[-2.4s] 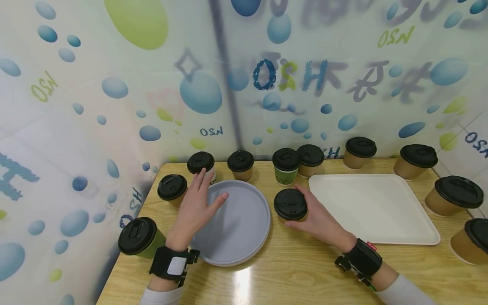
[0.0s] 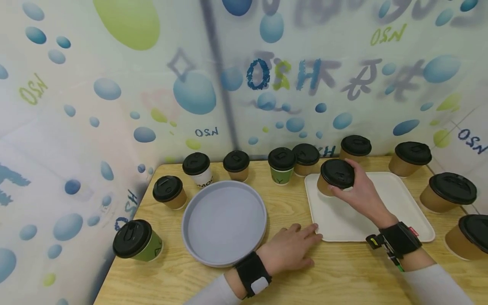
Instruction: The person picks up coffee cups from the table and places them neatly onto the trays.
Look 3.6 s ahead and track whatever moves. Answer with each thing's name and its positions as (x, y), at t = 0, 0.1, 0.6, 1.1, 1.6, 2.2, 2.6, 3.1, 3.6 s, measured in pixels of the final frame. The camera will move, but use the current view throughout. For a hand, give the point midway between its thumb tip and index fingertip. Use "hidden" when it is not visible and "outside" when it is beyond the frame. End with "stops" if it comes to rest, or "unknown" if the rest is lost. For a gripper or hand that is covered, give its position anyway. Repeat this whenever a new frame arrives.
brown paper cup with black lid: (335, 178) (334, 178) (361, 172) (383, 171) (390, 171) (390, 171) (386, 172) stops
white rectangular tray: (367, 207) (366, 207) (365, 208) (365, 208) (363, 209) (359, 210) stops
left hand: (315, 251) (315, 253) (313, 255) (312, 256) (311, 256) (306, 258) stops
right hand: (335, 174) (335, 173) (362, 167) (387, 165) (394, 167) (393, 167) (390, 167) (406, 158) (420, 132)

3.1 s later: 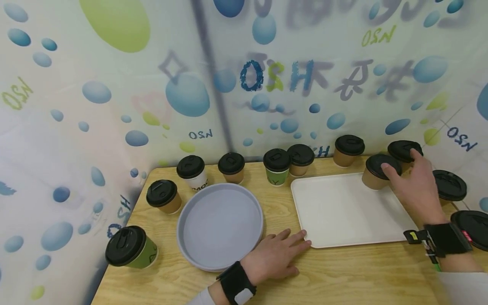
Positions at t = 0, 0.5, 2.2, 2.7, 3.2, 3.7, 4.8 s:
brown paper cup with black lid: (404, 153) (404, 153) (414, 139) (413, 129) (382, 144) (352, 166) (344, 174)
right hand: (398, 157) (411, 131) (420, 126) (421, 115) (387, 136) (352, 161) (342, 167)

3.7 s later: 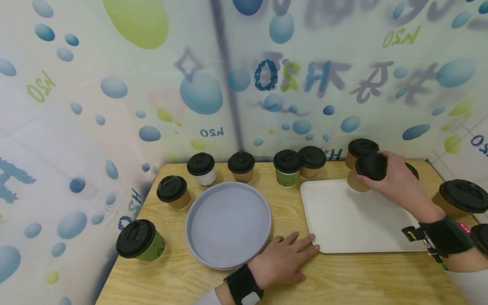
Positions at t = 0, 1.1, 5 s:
brown paper cup with black lid: (367, 171) (357, 179) (364, 177)
right hand: (367, 165) (355, 171) unknown

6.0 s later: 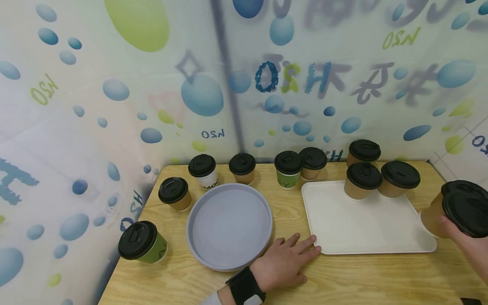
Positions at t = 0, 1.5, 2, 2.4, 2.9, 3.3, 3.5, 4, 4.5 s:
brown paper cup with black lid: hidden (336, 187) (325, 186) stops

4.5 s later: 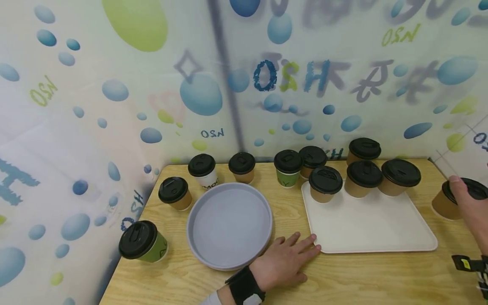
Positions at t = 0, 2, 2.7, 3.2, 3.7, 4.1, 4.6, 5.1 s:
brown paper cup with black lid: (457, 197) hidden (461, 197) (440, 205) (426, 211) stops

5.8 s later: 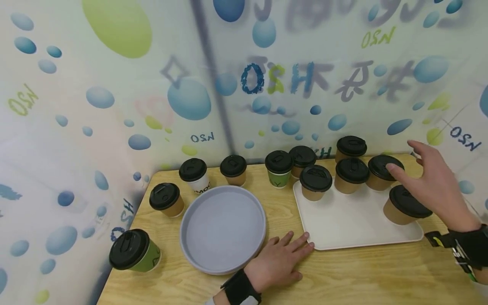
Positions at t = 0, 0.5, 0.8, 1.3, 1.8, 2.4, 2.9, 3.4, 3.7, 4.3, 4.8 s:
brown paper cup with black lid: (351, 148) (351, 148) (351, 148) (351, 148) (346, 149) (356, 137) (374, 129) (382, 141) (383, 151) (383, 171) (375, 195)
right hand: (396, 153) (366, 128) (352, 133) (346, 141) (345, 148) (356, 131) (368, 123) (379, 131) (381, 141) (381, 163) (371, 187)

